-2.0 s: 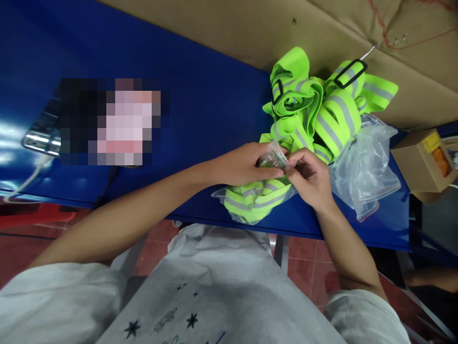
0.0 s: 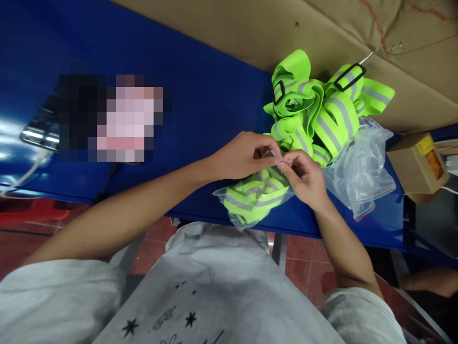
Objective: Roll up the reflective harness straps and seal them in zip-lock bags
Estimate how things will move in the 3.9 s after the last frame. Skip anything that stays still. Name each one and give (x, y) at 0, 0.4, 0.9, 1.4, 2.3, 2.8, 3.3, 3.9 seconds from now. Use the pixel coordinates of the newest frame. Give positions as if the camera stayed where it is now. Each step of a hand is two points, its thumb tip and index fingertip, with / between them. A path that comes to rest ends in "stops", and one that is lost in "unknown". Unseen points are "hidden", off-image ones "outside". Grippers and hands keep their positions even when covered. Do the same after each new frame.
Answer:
zip-lock bag filled with a rolled green harness: (255, 195) (256, 192) (257, 189) (229, 107) (237, 97) stops
neon green reflective harness with black buckle: (335, 117) (335, 117) (335, 117) (335, 117) (357, 99) (327, 149) (289, 211) (249, 190)
left hand: (281, 163)/(279, 161) (279, 148)/(275, 153) (287, 149)/(275, 154) (194, 20)/(201, 46) (261, 128)/(259, 132) (277, 169)/(290, 152) (263, 190)/(259, 175) (231, 169)/(193, 118)
right hand: (278, 165)/(280, 166) (280, 163)/(287, 170) (288, 159)/(291, 172) (302, 157)/(296, 163) (363, 110)/(378, 77) unknown

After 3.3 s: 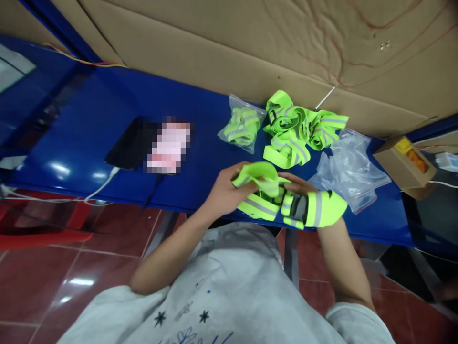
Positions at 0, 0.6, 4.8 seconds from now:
neon green reflective harness with black buckle: (288, 199) (256, 185) hidden
left hand: (266, 181)/(262, 173) (241, 170)/(218, 137) unknown
right hand: (282, 180)/(276, 176) (282, 222)/(283, 195) unknown

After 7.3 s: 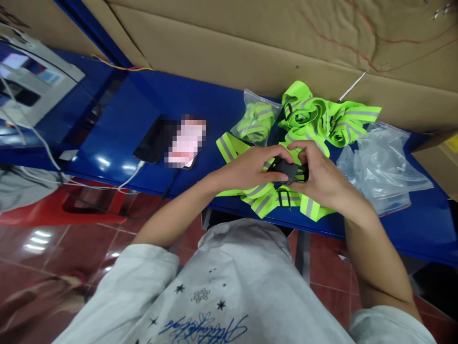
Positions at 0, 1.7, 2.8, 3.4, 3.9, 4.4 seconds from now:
neon green reflective harness with black buckle: (276, 186) (291, 179) (317, 154) (271, 185) (271, 198) (290, 175)
left hand: (290, 178)/(291, 164) (296, 152)/(293, 159) (210, 125)/(224, 138) (241, 159)/(247, 147) (271, 184)/(278, 169) (319, 148)/(305, 114)
right hand: (285, 183)/(286, 149) (329, 119)/(305, 144) (440, 192)/(399, 146) (306, 183)/(305, 155) (288, 184)/(283, 171) (298, 146)/(321, 98)

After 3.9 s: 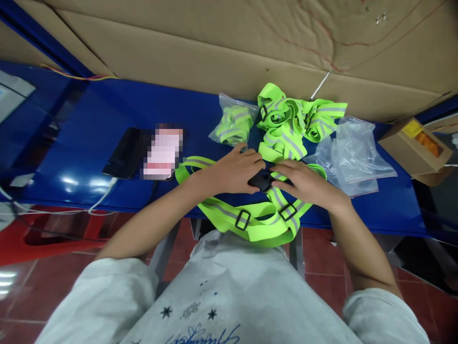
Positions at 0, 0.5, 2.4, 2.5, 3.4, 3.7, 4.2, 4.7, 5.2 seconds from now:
neon green reflective harness with black buckle: (258, 199) (269, 176) (253, 184) (249, 184) (265, 183) (266, 184) (259, 177) (267, 168) (263, 172)
left hand: (256, 185)/(261, 170) (291, 148)/(276, 116) unknown
right hand: (271, 184)/(266, 171) (274, 147)/(290, 100) (266, 160)/(267, 123) (265, 143)/(255, 121) (274, 149)/(272, 126) (267, 146)/(268, 131) (271, 153)/(265, 137) (274, 148)/(276, 137) (275, 166)/(265, 146)

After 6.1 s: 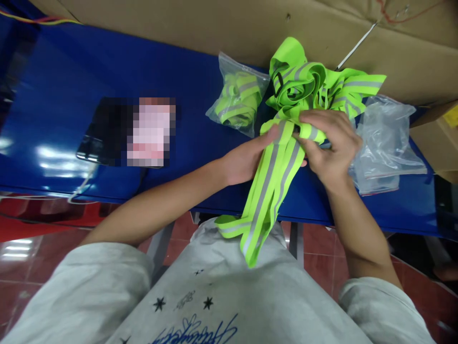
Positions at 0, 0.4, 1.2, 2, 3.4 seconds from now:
neon green reflective harness with black buckle: (278, 164) (273, 160) (262, 154) (271, 148) (286, 146)
left hand: (290, 130)/(301, 148) (283, 142)/(292, 144) (282, 132)/(285, 134) (282, 116)/(285, 131) (287, 142)/(291, 140)
right hand: (294, 139)/(294, 120) (309, 131)/(294, 110) (287, 157)/(273, 133) (294, 147)/(281, 130) (286, 144)/(301, 118)

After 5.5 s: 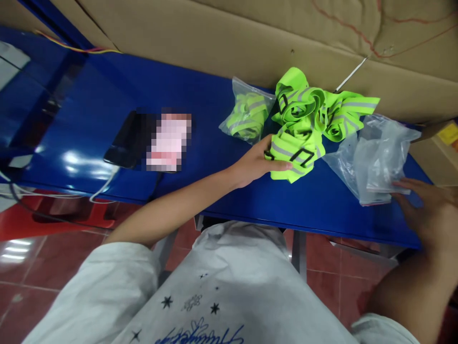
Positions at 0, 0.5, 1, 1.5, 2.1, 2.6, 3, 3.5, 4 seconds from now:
neon green reflective harness with black buckle: (293, 155) (308, 173) (301, 163) (300, 169) (290, 162) (290, 150) (287, 143) (291, 141) (289, 138)
clear zip-lock bag: (376, 158) (391, 77) (323, 114) (327, 105) (307, 97) (323, 74) (322, 75) (320, 78) (301, 92)
left hand: (297, 169)/(292, 144) (299, 194)/(307, 164) (302, 178)/(303, 154) (296, 185)/(298, 153) (296, 167)/(287, 152) (296, 150)/(277, 143) (289, 142)/(271, 138) (285, 138)/(278, 137) (286, 134)/(270, 133)
right hand: (388, 185)/(395, 189) (337, 159)/(330, 155) (322, 146)/(318, 145) (319, 153)/(310, 147) (314, 157)/(307, 150) (317, 157)/(314, 147) (309, 158)/(310, 152) (314, 156)/(313, 149) (298, 160)/(307, 142)

